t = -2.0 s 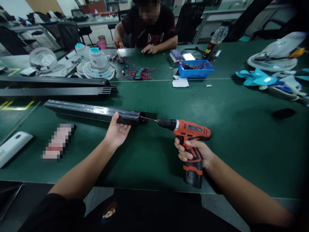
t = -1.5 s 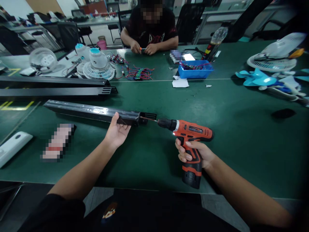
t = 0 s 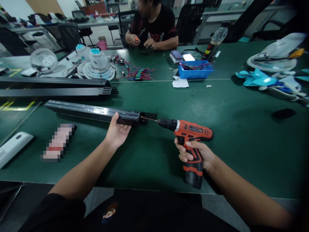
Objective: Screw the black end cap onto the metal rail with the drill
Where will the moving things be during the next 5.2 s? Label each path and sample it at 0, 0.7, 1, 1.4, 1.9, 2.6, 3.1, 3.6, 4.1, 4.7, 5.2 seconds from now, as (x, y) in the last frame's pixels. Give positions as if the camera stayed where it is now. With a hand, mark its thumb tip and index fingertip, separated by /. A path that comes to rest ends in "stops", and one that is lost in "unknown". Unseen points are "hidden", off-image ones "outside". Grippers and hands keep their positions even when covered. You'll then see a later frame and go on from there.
right hand: (185, 143)/(178, 141) (185, 142)/(176, 137) (185, 140)/(174, 135) (187, 144)/(176, 141) (186, 146)/(179, 143) (186, 144)/(179, 145) (185, 145)/(179, 144) (185, 144)/(179, 145) (186, 142)/(177, 144) (189, 134)/(178, 144) (186, 135)/(179, 145)

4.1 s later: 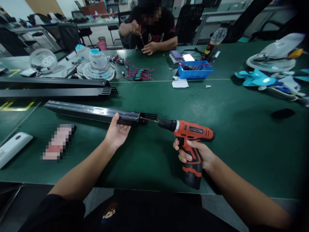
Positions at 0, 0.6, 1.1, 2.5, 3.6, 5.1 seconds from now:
right hand: (186, 142)/(177, 144) (188, 134)/(178, 144) (185, 135)/(178, 145) (185, 135)/(179, 145) (185, 136)/(179, 144) (187, 143)/(178, 144)

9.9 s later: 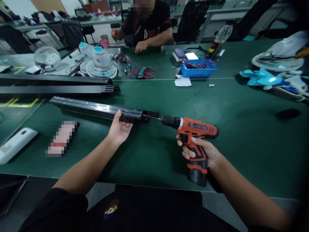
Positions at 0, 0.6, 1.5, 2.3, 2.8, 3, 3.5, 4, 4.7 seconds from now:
orange and black cordless drill: (195, 138) (197, 139) (197, 141) (197, 138) (198, 138) (202, 135) (200, 140) stops
right hand: (190, 138)/(182, 138) (192, 141)/(183, 144) (192, 145)/(182, 146) (193, 141)/(183, 140) (197, 137)/(185, 138) (207, 134)/(187, 135) (203, 132)/(185, 135) (199, 135)/(189, 143) (198, 135)/(190, 143)

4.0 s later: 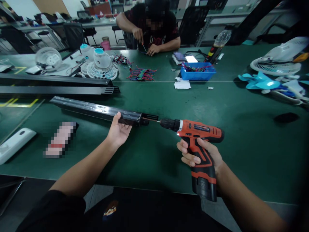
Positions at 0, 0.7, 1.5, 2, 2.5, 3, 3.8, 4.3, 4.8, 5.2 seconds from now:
orange and black cordless drill: (198, 144) (199, 145) (199, 144) (202, 144) (205, 140) (198, 140) (216, 139) (227, 143) stops
left hand: (120, 112)/(125, 112) (120, 112)/(125, 112) (120, 112)/(126, 111) (120, 112)/(125, 111) (119, 111)/(126, 111) (118, 111)/(125, 111) (118, 110)/(125, 110) (114, 108)/(124, 111) stops
right hand: (197, 139)/(188, 146) (197, 138)/(189, 146) (197, 140)/(184, 144) (201, 142)/(185, 142) (204, 137)/(191, 133) (195, 136)/(185, 132) (212, 135)/(209, 136) (222, 144)/(237, 146) (164, 132)/(166, 121) (148, 117)/(151, 121)

